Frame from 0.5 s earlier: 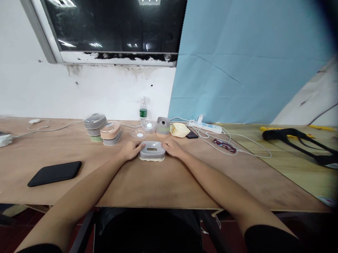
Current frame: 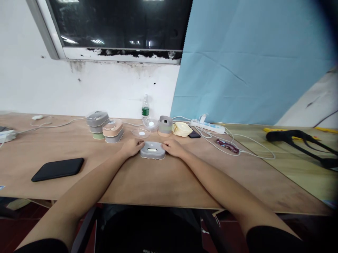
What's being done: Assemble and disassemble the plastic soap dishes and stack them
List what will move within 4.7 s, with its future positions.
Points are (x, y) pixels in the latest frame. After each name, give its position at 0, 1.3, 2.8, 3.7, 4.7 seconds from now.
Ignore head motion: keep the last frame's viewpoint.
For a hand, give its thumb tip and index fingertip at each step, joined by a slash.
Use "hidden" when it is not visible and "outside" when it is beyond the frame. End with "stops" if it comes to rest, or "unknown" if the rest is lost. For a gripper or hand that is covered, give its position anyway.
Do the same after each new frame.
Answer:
gray soap dish body: (153, 150) (151, 148) (145, 140) (109, 121) (108, 123)
clear soap dish lid: hidden (151, 134) (145, 137) (109, 118) (108, 119)
cream soap dish tray: (182, 128) (182, 128) (182, 128) (183, 127) (186, 116)
left hand: (144, 143)/(144, 144) (143, 137)/(141, 125) (140, 147)/(143, 131) (116, 125)/(98, 117) (142, 140)/(142, 129)
right hand: (161, 145)/(167, 150) (161, 141)/(162, 139) (167, 131)/(165, 142) (176, 130)/(177, 130) (185, 127)/(190, 127)

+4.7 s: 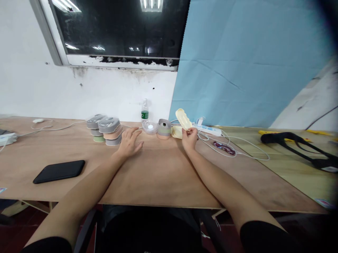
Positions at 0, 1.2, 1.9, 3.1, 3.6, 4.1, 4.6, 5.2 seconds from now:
cream soap dish tray: (183, 119) (152, 150) (148, 154) (148, 154) hidden hidden hidden hidden
gray soap dish body: (164, 124) (164, 125) (148, 136) (149, 147) (148, 150) stops
left hand: (142, 143)/(141, 131) (143, 148)/(143, 146) (140, 141)/(138, 129) unknown
right hand: (183, 130)/(188, 129) (167, 134)/(166, 132) (158, 140)/(158, 132) (157, 143)/(164, 147) (153, 143)/(160, 146) (152, 131)/(149, 131) (151, 130)/(149, 128) (155, 141)/(152, 136)

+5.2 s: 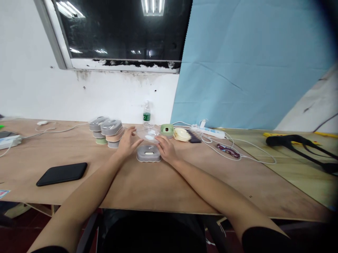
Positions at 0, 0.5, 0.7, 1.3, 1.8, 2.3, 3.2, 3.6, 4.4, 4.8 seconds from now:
gray soap dish body: (149, 153) (149, 153) (149, 153) (149, 154) (148, 154) (148, 151) (132, 141) stops
clear soap dish lid: (148, 134) (148, 134) (150, 143) (149, 150) (148, 150) (148, 147) (132, 137) stops
cream soap dish tray: (182, 134) (182, 134) (182, 134) (182, 134) (182, 134) (182, 134) (180, 133) (183, 127) (152, 141) (154, 155)
left hand: (141, 140)/(137, 130) (141, 139)/(137, 134) (141, 140)/(136, 147) (143, 143)/(136, 153) (141, 145)/(139, 145) (148, 151)/(149, 144) (137, 143)/(135, 138) (139, 143)/(135, 137) (143, 141)/(139, 132) (149, 153)/(145, 152)
right hand: (158, 144)/(154, 138) (159, 144)/(159, 134) (162, 143)/(160, 135) (157, 145)/(156, 146) (155, 145)/(154, 145) (155, 145)/(154, 143) (182, 137)/(185, 134) (184, 133)/(184, 132) (166, 139)/(164, 136) (163, 143)/(162, 140)

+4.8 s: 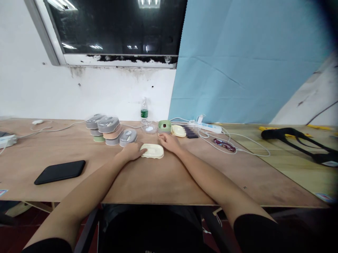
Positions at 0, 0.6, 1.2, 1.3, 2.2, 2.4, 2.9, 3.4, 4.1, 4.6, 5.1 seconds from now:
green soap dish body: (164, 126) (166, 123) (151, 138) (152, 136) (154, 150) (154, 150) (153, 152) (153, 152) (153, 153) (153, 153) (154, 150)
clear soap dish lid: (149, 127) (149, 127) (149, 127) (149, 127) (149, 127) (149, 127) (149, 127) (150, 130) (153, 148) stops
left hand: (147, 149)/(143, 148) (149, 149)/(147, 147) (144, 142)/(140, 127) (145, 142)/(141, 129) (148, 144)/(145, 151) (147, 145)/(146, 148) (147, 144)/(147, 146) (142, 136)/(139, 126) (144, 142)/(138, 151) (144, 143)/(142, 144) (152, 159)/(152, 142)
right hand: (161, 139)/(160, 136) (166, 134)/(170, 132) (161, 143)/(163, 141) (163, 141)/(166, 143) (164, 147)/(169, 152) (161, 143)/(166, 145) (150, 133)/(150, 131) (161, 136)/(161, 135) (160, 144)/(167, 151) (159, 146)/(167, 151) (160, 140)/(163, 147)

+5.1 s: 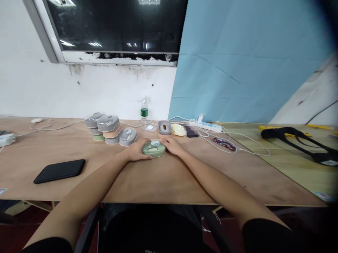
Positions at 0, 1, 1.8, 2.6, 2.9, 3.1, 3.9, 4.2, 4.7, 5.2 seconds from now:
green soap dish body: (154, 150) (130, 131) (129, 131) stops
clear soap dish lid: (154, 145) (130, 128) (129, 128) stops
cream soap dish tray: (178, 130) (178, 130) (178, 128) (164, 138) (156, 141) (156, 142) (154, 147) (155, 150) stops
left hand: (152, 159)/(152, 141) (135, 136)/(126, 126) (134, 134)/(127, 125) (156, 157)/(158, 143) (152, 155)/(154, 146) (151, 155)/(153, 145) (150, 147)/(149, 139) (148, 151)/(152, 146) (149, 149)/(151, 144) (149, 146)/(146, 131)
right hand: (160, 139)/(164, 147) (167, 136)/(168, 138) (178, 134)/(179, 134) (157, 145)/(157, 143) (157, 148)/(159, 145) (157, 148)/(158, 149) (168, 137)/(167, 130) (167, 138)/(167, 134) (167, 138)/(168, 136) (167, 134)/(172, 131)

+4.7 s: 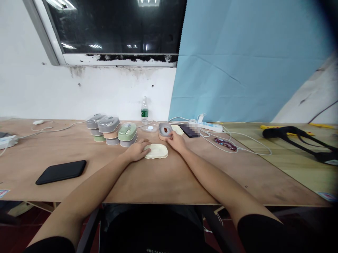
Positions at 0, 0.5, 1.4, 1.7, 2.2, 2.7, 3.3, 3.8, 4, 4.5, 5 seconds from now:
gray soap dish body: (165, 130) (164, 125) (156, 149) (155, 149) (154, 148) (155, 151) (155, 151) (155, 151) (155, 151) (155, 151) (153, 146)
clear soap dish lid: (150, 127) (150, 127) (150, 127) (150, 127) (150, 128) (150, 131) (155, 138) (156, 145) (155, 147) (155, 147) (154, 143)
left hand: (150, 150)/(152, 144) (149, 146)/(146, 132) (147, 144)/(144, 149) (146, 143)/(145, 146) (147, 143)/(145, 145) (148, 143)/(144, 141) (148, 140)/(144, 130) (150, 141)/(147, 136) (150, 143)/(147, 141) (151, 148)/(150, 140) (149, 156)/(152, 136)
right hand: (168, 139)/(169, 136) (168, 134)/(172, 131) (162, 143)/(166, 149) (161, 142)/(167, 146) (154, 132)/(154, 132) (155, 135)/(156, 132) (165, 137)/(165, 132) (163, 139)/(162, 140) (161, 140)/(162, 144) (161, 140)/(164, 146) (166, 135)/(164, 143)

